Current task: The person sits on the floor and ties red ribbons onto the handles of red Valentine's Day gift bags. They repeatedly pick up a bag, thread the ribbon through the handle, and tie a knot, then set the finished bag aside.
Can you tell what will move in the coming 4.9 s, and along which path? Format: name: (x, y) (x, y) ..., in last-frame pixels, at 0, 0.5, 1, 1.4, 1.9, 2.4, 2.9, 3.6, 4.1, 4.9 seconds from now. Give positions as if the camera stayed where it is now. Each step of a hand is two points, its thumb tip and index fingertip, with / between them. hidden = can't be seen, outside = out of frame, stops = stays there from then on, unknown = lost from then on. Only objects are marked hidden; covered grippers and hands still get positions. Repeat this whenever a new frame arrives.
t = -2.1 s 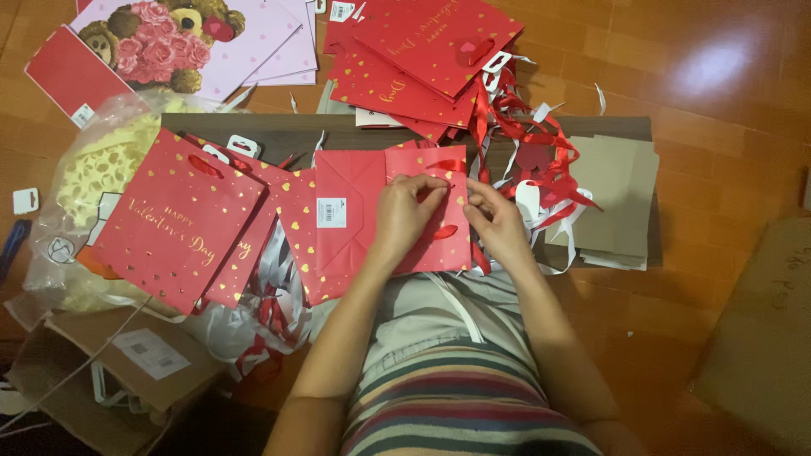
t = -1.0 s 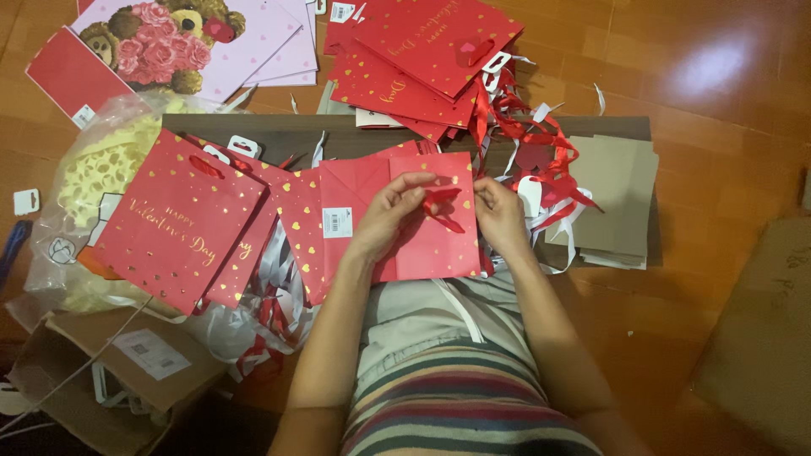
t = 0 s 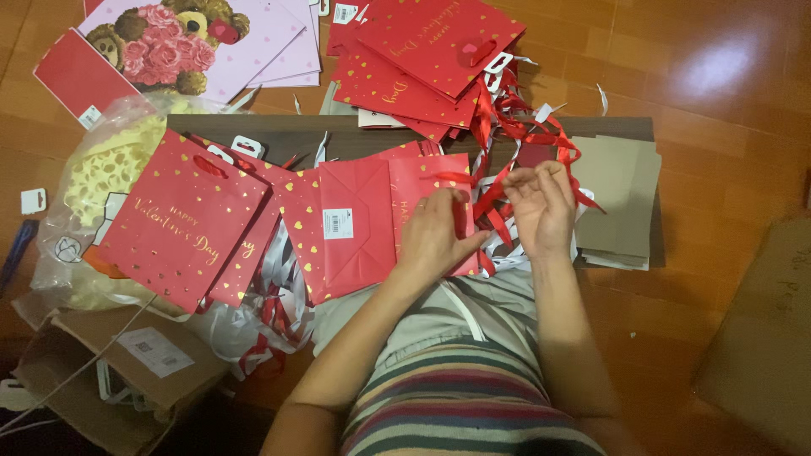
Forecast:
red Valentine's gift bag: (395, 220) (395, 220) (386, 217) (384, 196) (413, 110) (424, 97) stops
red ribbon handle: (461, 212) (466, 219) (467, 177) (467, 138) (468, 79) (486, 96) stops
red ribbon with heart tag: hidden hidden hidden hidden hidden (503, 217) (496, 214) (492, 190) (481, 196) (467, 207)
left hand: (484, 236)/(458, 199) (478, 242)/(462, 197) (447, 220)/(436, 180) (411, 198)/(394, 159) (389, 187)/(378, 171) (443, 203)/(435, 178) (454, 222)/(437, 179) (452, 229)/(441, 190) (465, 221)/(467, 205) (421, 207)/(419, 199)
right hand: (544, 171)/(539, 170) (518, 190)/(508, 170) (469, 203)/(458, 176) (440, 268)/(439, 224) (488, 153)/(470, 138) (518, 150)/(517, 131) (491, 219)/(497, 191) (513, 196)/(500, 178) (510, 199)/(497, 181) (503, 212)/(503, 204)

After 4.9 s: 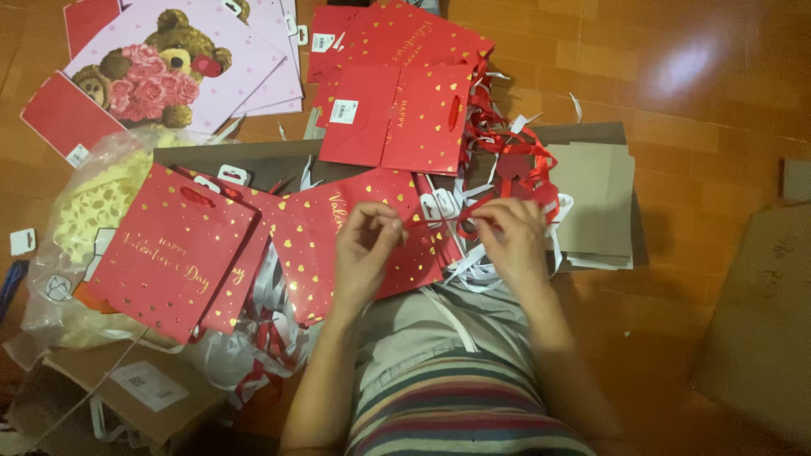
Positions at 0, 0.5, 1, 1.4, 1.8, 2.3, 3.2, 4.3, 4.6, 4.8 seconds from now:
red ribbon with heart tag: (440, 220) (426, 215) (386, 227) (360, 249) (399, 260) (398, 259) (402, 255) (402, 249) (399, 229) (399, 234)
left hand: (396, 223)/(394, 216) (361, 198)/(357, 193) (310, 171)/(321, 167) (315, 161)/(310, 152) (392, 193)/(393, 177) (398, 208)/(393, 198) (397, 203)/(385, 198) (355, 177)/(376, 175) (370, 187)/(382, 188) (383, 200)/(387, 192)
right hand: (478, 221)/(477, 214) (478, 226)/(470, 218) (444, 251)/(439, 234) (405, 274)/(401, 256) (433, 230)/(429, 215) (429, 218)/(429, 194) (431, 214)/(419, 196) (435, 189)/(437, 186) (471, 183)/(470, 180) (457, 197)/(458, 190)

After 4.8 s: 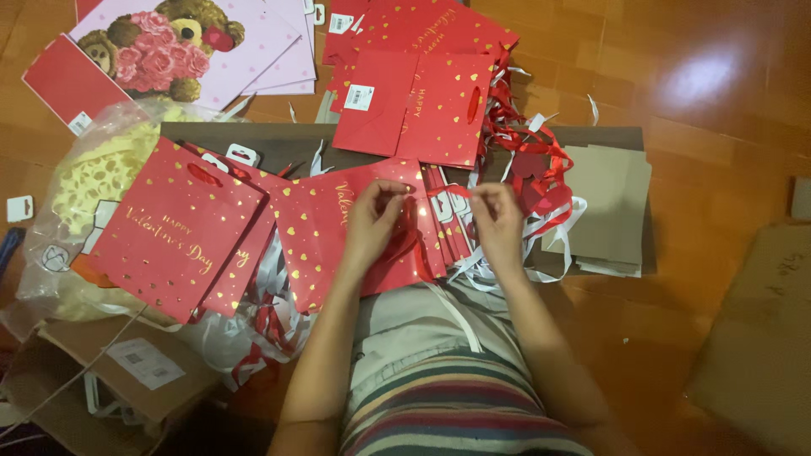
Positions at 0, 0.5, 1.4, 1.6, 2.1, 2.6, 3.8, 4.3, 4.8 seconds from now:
left hand: (399, 196)/(404, 188) (418, 254)/(412, 227) (413, 249)/(415, 222) (415, 238)/(411, 216) (405, 233)/(398, 208) (399, 234)/(388, 201) (416, 252)/(434, 236) (452, 297)/(450, 270) (438, 266)/(431, 261)
right hand: (474, 198)/(475, 191) (423, 267)/(425, 240) (425, 259)/(426, 239) (423, 256)/(425, 236) (447, 241)/(446, 228) (473, 236)/(470, 223) (465, 236)/(463, 230) (458, 240)/(452, 231) (458, 238)/(455, 227)

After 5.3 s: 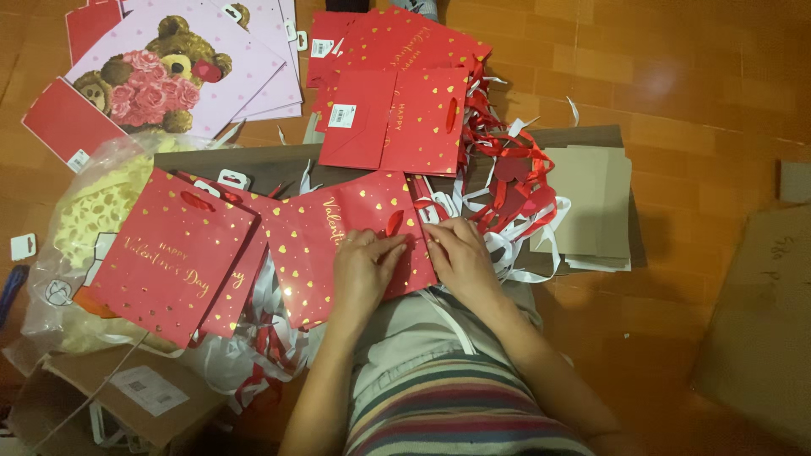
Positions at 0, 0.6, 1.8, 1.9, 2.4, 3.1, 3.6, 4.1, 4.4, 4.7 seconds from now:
red Valentine's gift bag: (350, 247) (348, 247) (351, 246) (351, 246) (352, 247) (363, 244) (365, 260) (366, 233) (350, 252) (349, 252)
red ribbon with heart tag: (394, 225) (391, 228) (390, 236) (392, 233) (394, 229) (403, 231) (426, 273) hidden hidden hidden
left hand: (402, 248)/(402, 237) (403, 257)/(396, 252) (366, 220)/(361, 209) (360, 221)/(358, 209) (363, 225)/(362, 211) (355, 244)/(359, 237) (375, 264)/(326, 239) (412, 304)/(411, 281) (431, 256)/(407, 240) (426, 249)/(406, 232)
right hand: (431, 244)/(427, 225) (431, 245)/(422, 232) (436, 238)/(439, 236) (445, 230)/(444, 233) (478, 212)/(475, 202) (431, 234)/(430, 224) (460, 261)/(467, 260) (453, 220)/(448, 213) (431, 254)/(424, 235) (433, 251)/(427, 234)

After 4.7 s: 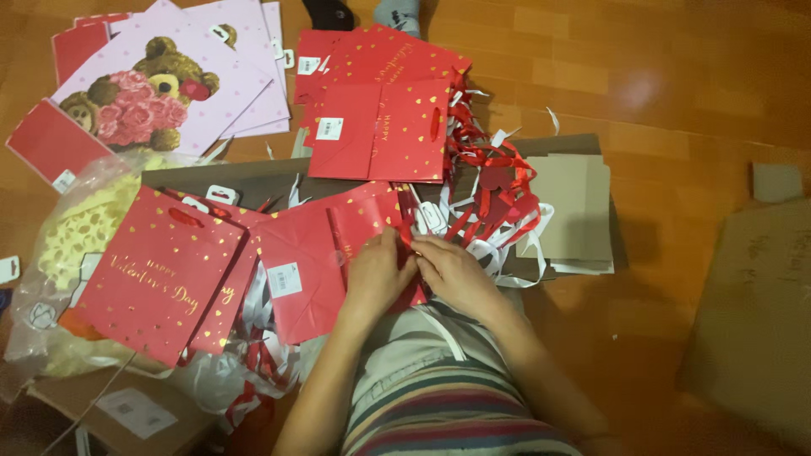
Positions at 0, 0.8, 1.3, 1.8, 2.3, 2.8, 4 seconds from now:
red Valentine's gift bag: (338, 262) (346, 264) (356, 251) (364, 249) stops
red ribbon with heart tag: hidden (458, 231) (458, 235) (448, 231) (428, 230) (420, 249) (384, 247)
left hand: (414, 258)/(395, 242) (423, 260)/(418, 255) (439, 253)/(435, 249) (438, 245)/(436, 227) (419, 245)/(419, 234) (420, 259)/(416, 252) (314, 251)/(313, 253)
right hand: (421, 260)/(415, 243) (465, 235)/(470, 208) (473, 225)/(469, 209) (462, 237)/(455, 221) (438, 261)/(436, 219) (432, 252)/(425, 225) (448, 247)/(450, 243)

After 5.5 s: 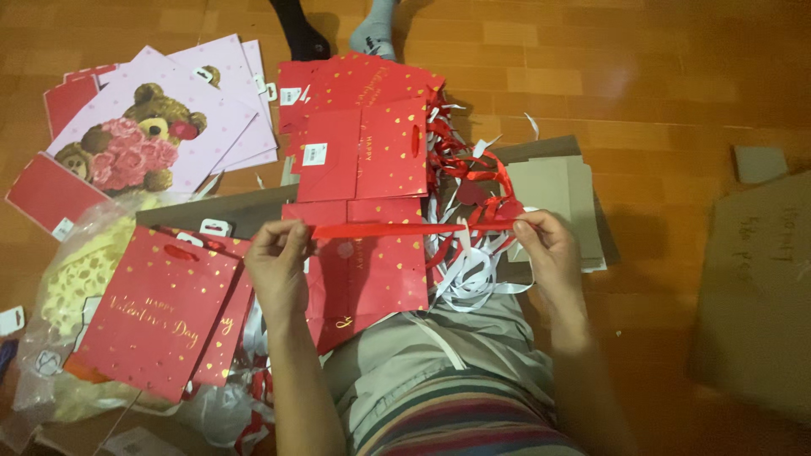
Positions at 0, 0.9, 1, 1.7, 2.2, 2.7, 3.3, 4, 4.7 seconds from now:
red ribbon with heart tag: (412, 229) (378, 212) (380, 198) (363, 208) (361, 206) (359, 208) (355, 213) (357, 215) (385, 232)
left hand: (302, 226)/(300, 225) (298, 259)/(292, 246) (317, 275)/(315, 260) (397, 267)/(396, 255) (406, 275)/(407, 266) (408, 275)/(405, 270) (407, 278)/(405, 275) (409, 273)/(405, 269) (366, 242)/(370, 242)
right hand: (519, 224)/(515, 222) (433, 193)/(430, 166) (428, 203)/(429, 166) (434, 274)/(432, 259) (432, 273)/(429, 251) (429, 272)/(422, 259) (424, 277)/(417, 266) (426, 279)/(425, 267) (494, 229)/(493, 217)

